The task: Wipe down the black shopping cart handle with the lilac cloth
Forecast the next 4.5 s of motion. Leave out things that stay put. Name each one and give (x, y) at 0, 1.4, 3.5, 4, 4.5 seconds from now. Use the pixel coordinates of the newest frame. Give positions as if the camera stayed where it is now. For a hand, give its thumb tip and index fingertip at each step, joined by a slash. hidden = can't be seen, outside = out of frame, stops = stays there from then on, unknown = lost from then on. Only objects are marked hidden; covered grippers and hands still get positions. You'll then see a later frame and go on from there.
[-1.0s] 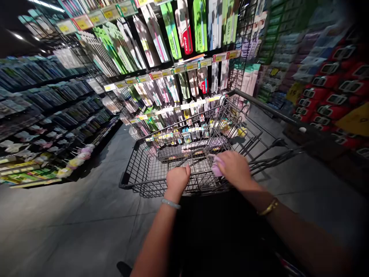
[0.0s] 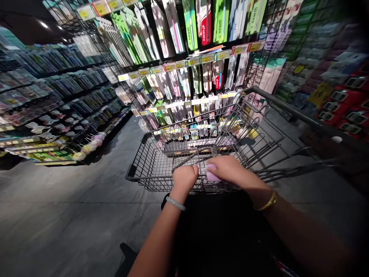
lilac cloth: (212, 173) (224, 162) (198, 173) (201, 176) (203, 179)
left hand: (195, 165)/(191, 174) (206, 158)/(201, 165) (172, 168)/(168, 175) (170, 167)/(172, 161) (172, 167)/(171, 174)
right hand: (212, 167)/(216, 170) (228, 158)/(232, 161) (186, 174)/(190, 174) unknown

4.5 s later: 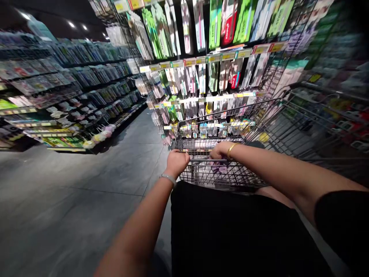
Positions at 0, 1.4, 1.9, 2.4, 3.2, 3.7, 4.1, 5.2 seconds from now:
lilac cloth: (219, 167) (239, 154) (247, 152) (253, 154) (263, 157) (255, 152) (248, 147) (259, 152)
left hand: (188, 152)/(185, 160) (225, 149)/(214, 159) (223, 148)/(211, 159) (221, 147)/(209, 158) (254, 152)/(232, 162) (248, 152)/(227, 161) (243, 151)/(222, 159) (231, 153)/(213, 163)
right hand: (214, 164)/(211, 161) (229, 160)/(230, 158) (242, 157)/(244, 157) unknown

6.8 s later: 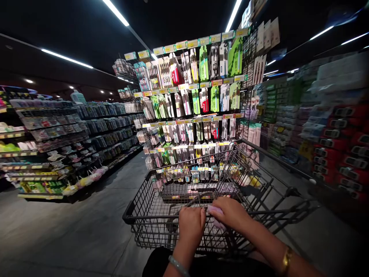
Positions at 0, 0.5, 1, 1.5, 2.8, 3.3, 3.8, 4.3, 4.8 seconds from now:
lilac cloth: (216, 216) (215, 216) (223, 214) (223, 215) (219, 207) (243, 208) (226, 208) (238, 211) (239, 210)
left hand: (202, 209)/(203, 218) (201, 210)/(202, 218) (202, 210)/(202, 218) (201, 211)/(202, 220) (227, 219)/(217, 190) (239, 216)/(245, 205) (220, 214)/(226, 199) (232, 214)/(237, 205) (246, 231)/(241, 214)
right hand: (211, 209)/(215, 213) (210, 208)/(216, 212) (219, 201)/(225, 209) (220, 202)/(225, 209) unknown

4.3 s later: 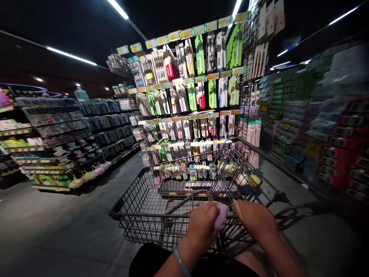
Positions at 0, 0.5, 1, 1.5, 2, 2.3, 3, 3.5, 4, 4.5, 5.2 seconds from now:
lilac cloth: (220, 215) (221, 215) (225, 216) (226, 209) (219, 222) (221, 231) (208, 221) (204, 226) (196, 235) (189, 234) (178, 228)
left hand: (214, 219)/(220, 209) (224, 238)/(222, 219) (225, 231)/(223, 216) (231, 206)/(223, 204) (222, 241)/(230, 242) (221, 244)/(229, 245) (211, 233)/(216, 232) (206, 236)/(210, 234) (198, 239)/(202, 236) (191, 239)/(195, 234) (176, 234)/(180, 228)

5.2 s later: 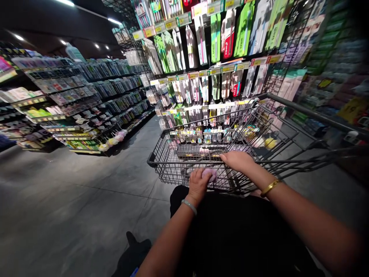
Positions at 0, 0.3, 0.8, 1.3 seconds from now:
lilac cloth: (208, 174) (207, 175) (195, 173) (191, 170)
left hand: (207, 178)/(210, 174) (205, 179)/(209, 174) (193, 177)/(196, 173) (186, 176)/(188, 170)
right hand: (220, 155)/(226, 161) (201, 158)/(209, 162) (197, 161)/(207, 167) (197, 162)/(207, 166)

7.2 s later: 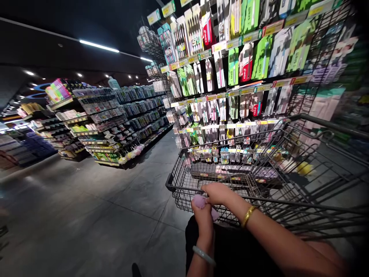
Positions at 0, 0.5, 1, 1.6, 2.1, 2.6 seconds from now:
lilac cloth: hidden (204, 204) (211, 203) (227, 209) (235, 205) (246, 211)
right hand: (208, 202)/(205, 194) (198, 193)/(205, 194) (221, 208)/(219, 189) (228, 227)/(219, 212) (240, 220)/(229, 215) (248, 219)/(248, 221)

